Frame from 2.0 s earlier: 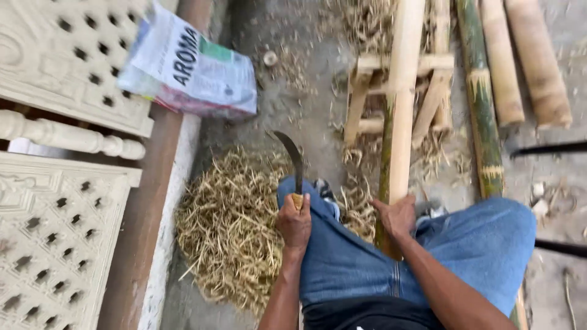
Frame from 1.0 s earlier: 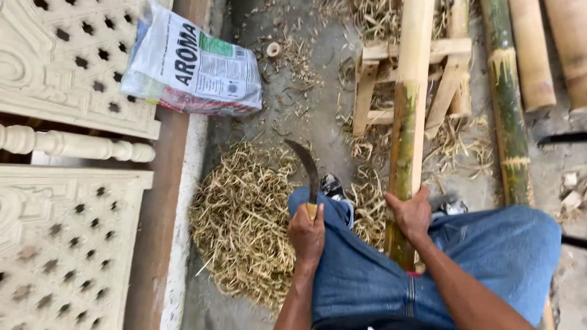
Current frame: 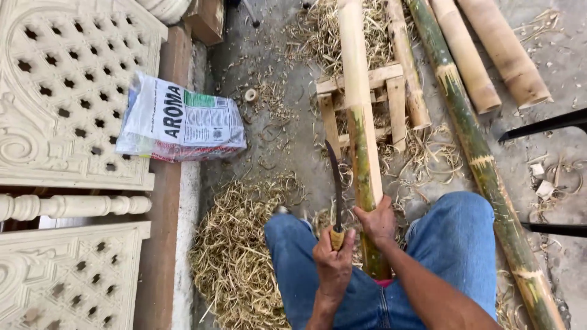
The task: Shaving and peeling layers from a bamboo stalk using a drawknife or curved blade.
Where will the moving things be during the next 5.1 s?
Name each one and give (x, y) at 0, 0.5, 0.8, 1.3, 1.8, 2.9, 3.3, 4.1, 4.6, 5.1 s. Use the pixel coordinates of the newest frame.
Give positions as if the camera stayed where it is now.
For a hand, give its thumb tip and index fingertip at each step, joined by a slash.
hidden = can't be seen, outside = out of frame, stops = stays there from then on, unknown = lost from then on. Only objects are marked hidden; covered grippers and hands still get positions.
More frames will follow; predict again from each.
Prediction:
curved blade with wooden handle: (338, 202) (301, 193) (301, 174) (365, 152) (365, 84) (387, 230) (362, 108) (381, 190) (367, 148) (362, 113)
partly peeled bamboo stalk: (361, 133) (366, 134) (366, 147) (363, 164) stops
left hand: (353, 235)/(341, 232) (313, 221)/(306, 222) (304, 203)/(295, 200) (342, 159)/(333, 172) (351, 93)/(338, 98) (374, 227)/(359, 227) (348, 114)/(340, 116) (368, 190)/(355, 190) (354, 154)/(345, 156) (352, 119)/(341, 123)
right hand: (354, 208)/(383, 200) (359, 213)/(385, 207) (359, 214)/(389, 206) (409, 150)/(419, 145) (371, 87)/(374, 86) (398, 234)/(405, 238) (373, 110)/(376, 111) (391, 197)/(403, 201) (377, 150)/(378, 153) (372, 114)/(376, 115)

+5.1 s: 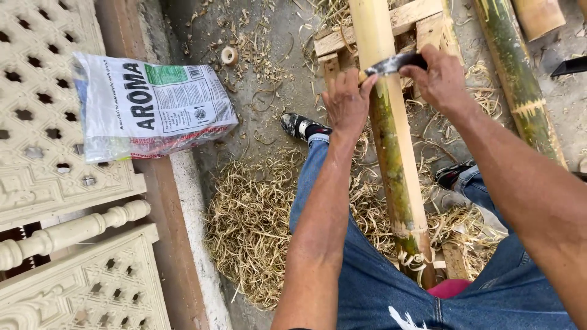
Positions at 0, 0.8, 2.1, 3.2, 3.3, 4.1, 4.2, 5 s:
curved blade with wooden handle: (390, 64) (408, 197) (406, 229) (393, 172) (401, 222) (372, 82) (379, 97) (374, 112)
left hand: (376, 76)/(359, 81) (394, 207)/(380, 201) (388, 233)/(372, 223) (378, 181)/(366, 180) (386, 227)/(373, 223) (359, 94)/(345, 88) (363, 111)/(352, 107) (353, 127)/(356, 119)
right hand: (406, 65)/(411, 64) (426, 204)/(436, 203) (425, 232)/(442, 232) (411, 173)/(420, 176) (422, 221)/(435, 224) (394, 78)/(406, 75) (397, 96)/(411, 97) (389, 111)/(396, 112)

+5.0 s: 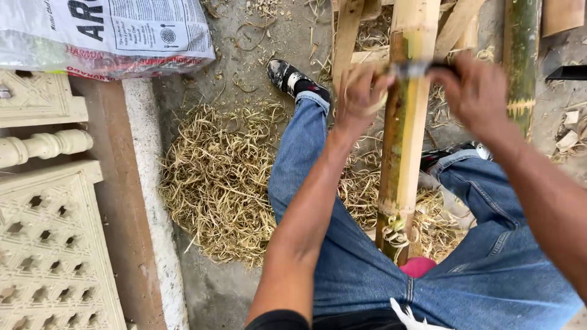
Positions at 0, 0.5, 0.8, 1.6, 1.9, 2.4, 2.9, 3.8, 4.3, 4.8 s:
curved blade with wooden handle: (415, 69) (423, 53) (414, 163) outside (419, 9) (400, 173) (425, 32) (416, 217) (262, 94) hidden
left hand: (382, 82)/(394, 72) (391, 71)/(399, 58) (398, 172)/(393, 167) (404, 12)/(389, 9) (399, 30)/(379, 19) (381, 173)/(384, 173) (390, 53)/(401, 42) (401, 227)/(387, 216) (258, 116)/(241, 112) (205, 161)/(200, 157)
right hand: (436, 70)/(438, 74) (447, 50)/(458, 59) (436, 169)/(444, 177) (448, 7)/(467, 6) (438, 22)/(463, 25) (422, 181)/(435, 180) (444, 31)/(449, 39) (435, 218)/(447, 218) (378, 149)/(419, 137) (377, 154)/(420, 140)

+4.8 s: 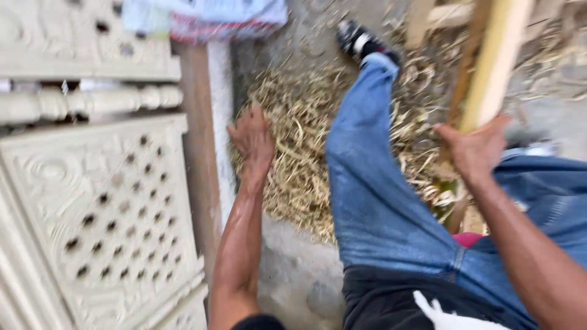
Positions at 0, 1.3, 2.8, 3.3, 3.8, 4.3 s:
curved blade with wooden handle: hidden hidden outside (496, 130) (521, 24) outside
partly peeled bamboo stalk: (486, 87) (478, 97) stops
left hand: (265, 120)/(261, 116) outside outside (476, 138)/(456, 128) (491, 36)/(476, 28) (499, 11)/(479, 4)
right hand: (439, 128)/(493, 118) outside outside (515, 140)/(524, 149) (544, 27)/(542, 36) (557, 2)/(561, 8)

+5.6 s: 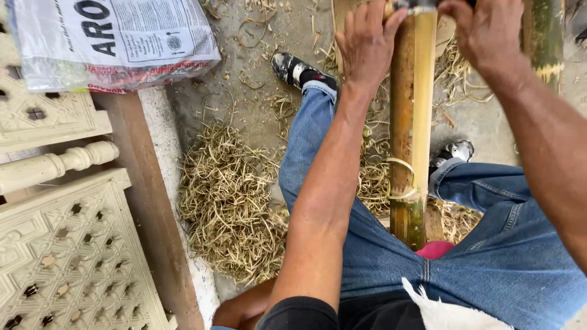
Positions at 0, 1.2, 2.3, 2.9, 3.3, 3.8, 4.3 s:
curved blade with wooden handle: (420, 4) hidden (406, 84) (413, 54) (404, 191) (412, 6) (420, 124)
left hand: (402, 17)/(385, 14) outside (382, 91)/(373, 87) (392, 66)/(379, 62) (386, 193)/(377, 181) (396, 19)/(381, 15) (403, 131)/(389, 127)
right hand: (439, 10)/(460, 5) (478, 7)/outside (423, 86)/(439, 93) (436, 54)/(455, 65) (415, 202)/(438, 205) (432, 13)/(457, 10) (442, 127)/(453, 135)

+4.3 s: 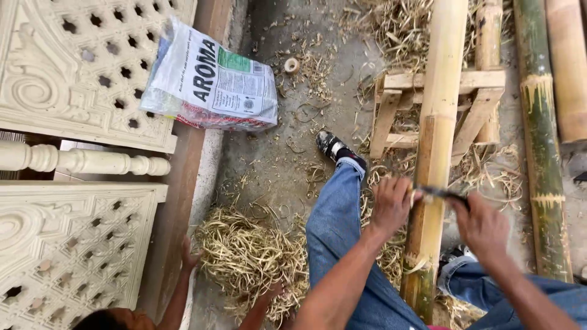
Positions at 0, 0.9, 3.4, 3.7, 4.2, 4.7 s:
curved blade with wooden handle: (436, 192) (288, 132) hidden (269, 153) (111, 202) outside
partly peeled bamboo stalk: (435, 151) (474, 167) (446, 161) (451, 157) (450, 158) (463, 155)
left hand: (422, 192)/(410, 189) (291, 196)/(312, 186) outside (247, 163)/(295, 170) (190, 263)/(223, 220) outside
right hand: (454, 200)/(463, 210) (422, 211)/(463, 208) (412, 211)/(457, 203) (414, 210)/(458, 204) (412, 213)/(456, 208) (415, 216)/(460, 212)

